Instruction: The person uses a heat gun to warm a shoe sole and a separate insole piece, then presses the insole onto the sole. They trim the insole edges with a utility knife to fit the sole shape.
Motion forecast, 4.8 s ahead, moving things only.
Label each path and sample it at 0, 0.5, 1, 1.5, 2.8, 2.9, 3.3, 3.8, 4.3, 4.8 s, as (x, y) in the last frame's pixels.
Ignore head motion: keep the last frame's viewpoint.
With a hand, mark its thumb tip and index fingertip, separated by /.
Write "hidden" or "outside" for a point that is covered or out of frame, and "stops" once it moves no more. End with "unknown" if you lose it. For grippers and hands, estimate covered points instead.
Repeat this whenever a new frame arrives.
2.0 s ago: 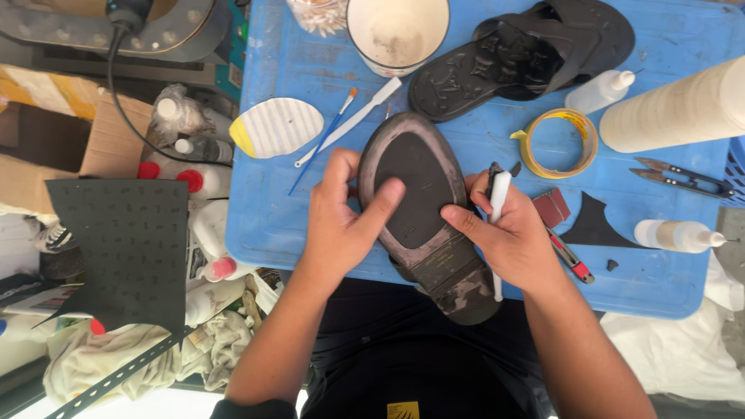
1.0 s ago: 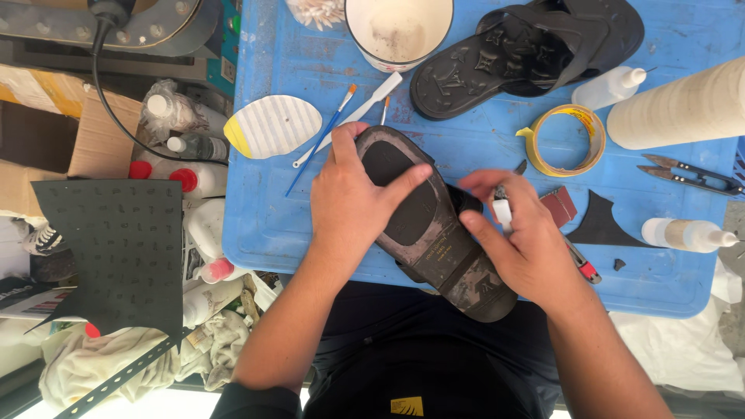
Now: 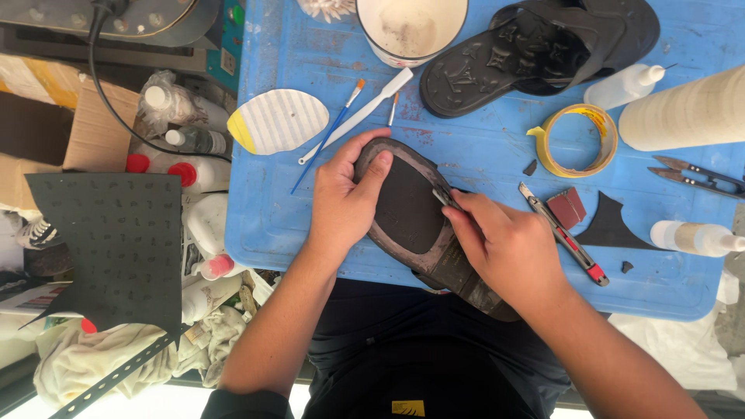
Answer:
black sandal with oval sole patch: (434, 229) (431, 235) (433, 239) (434, 241) (439, 247) (439, 243) (440, 244) (435, 241) stops
white toothbrush with dark bristles: (449, 201) (431, 190) (418, 186) (427, 199) (427, 190) (415, 179) (412, 183) (460, 238) (448, 219) (445, 211)
left hand: (389, 154)/(388, 134) (367, 145)/(384, 137) (353, 141)/(385, 143) (352, 141)/(385, 142) (354, 142)/(387, 145) (356, 142)/(387, 145) (357, 140)/(389, 147) (408, 165)/(394, 149) stops
right hand: (449, 214)/(457, 200) (430, 203)/(439, 193) (419, 199)/(425, 185) (433, 214)/(438, 199) (424, 199)/(429, 185) (418, 194)/(422, 183) (415, 196)/(420, 183) (459, 254)/(466, 235) (449, 235)/(458, 221) (447, 227)/(456, 213)

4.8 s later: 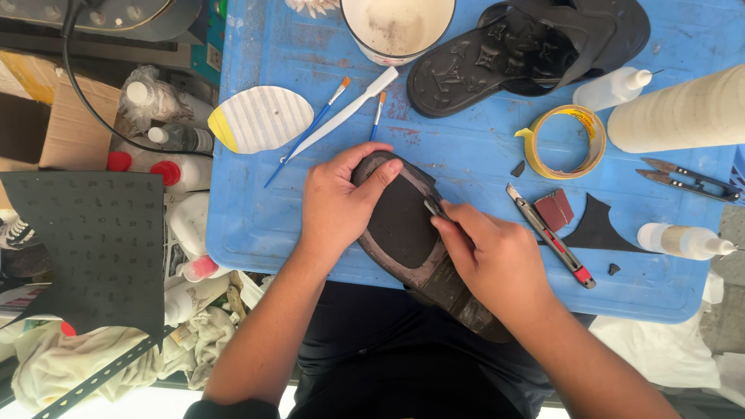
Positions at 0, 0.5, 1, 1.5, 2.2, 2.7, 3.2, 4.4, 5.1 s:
black sandal with oval sole patch: (426, 247) (430, 243) (426, 245) (432, 247) (433, 239) (436, 245) (436, 225) (420, 261) (435, 247)
white toothbrush with dark bristles: (439, 212) (509, 239) (499, 225) (428, 275) (391, 253) (393, 262) (380, 232) (427, 222) (449, 257)
left hand: (401, 164)/(390, 150) (400, 165)/(391, 151) (400, 163)/(390, 149) (400, 167)/(391, 138) (396, 165)/(393, 149) (383, 162)/(398, 160) (381, 163)/(397, 159) (348, 230)/(339, 229) (389, 193)/(375, 154)
right hand: (441, 229)/(450, 214) (479, 262)/(456, 240) (463, 258)/(433, 247) (431, 297)/(432, 273) (392, 273)/(397, 256) (391, 273)/(397, 259) (380, 252)/(391, 239) (423, 226)/(428, 202) (449, 272)/(451, 247)

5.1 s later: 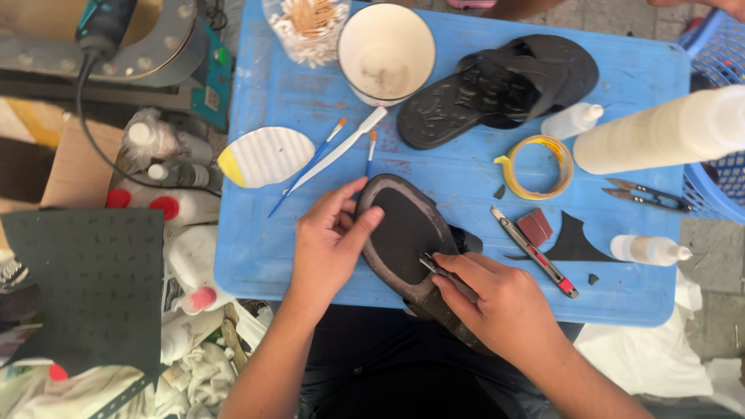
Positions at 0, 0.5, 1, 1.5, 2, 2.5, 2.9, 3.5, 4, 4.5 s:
black sandal with oval sole patch: (424, 263) (423, 258) (435, 268) (448, 257) (445, 236) (444, 241) (396, 240) (414, 235) (414, 227) (414, 227)
white toothbrush with dark bristles: (435, 268) (451, 260) (468, 268) (523, 261) (524, 248) (532, 245) (548, 258) (532, 251) (538, 290) (497, 288)
left hand: (379, 213)/(365, 180) (381, 202)/(369, 166) (399, 193)/(394, 155) (516, 181)/(534, 160) (515, 332)/(496, 242) (454, 291)/(444, 233) (365, 290)/(382, 200) (444, 291)/(441, 187) (495, 283)/(492, 226) (479, 281)/(477, 277)
right hand: (436, 282)/(436, 258) (449, 270)/(456, 249) (461, 278)/(471, 258) (501, 244)/(508, 215) (514, 226)/(526, 209) (516, 231)/(528, 212) (539, 241)/(531, 235) (539, 256)/(533, 243) (545, 274)/(541, 262) (502, 300)/(501, 272)

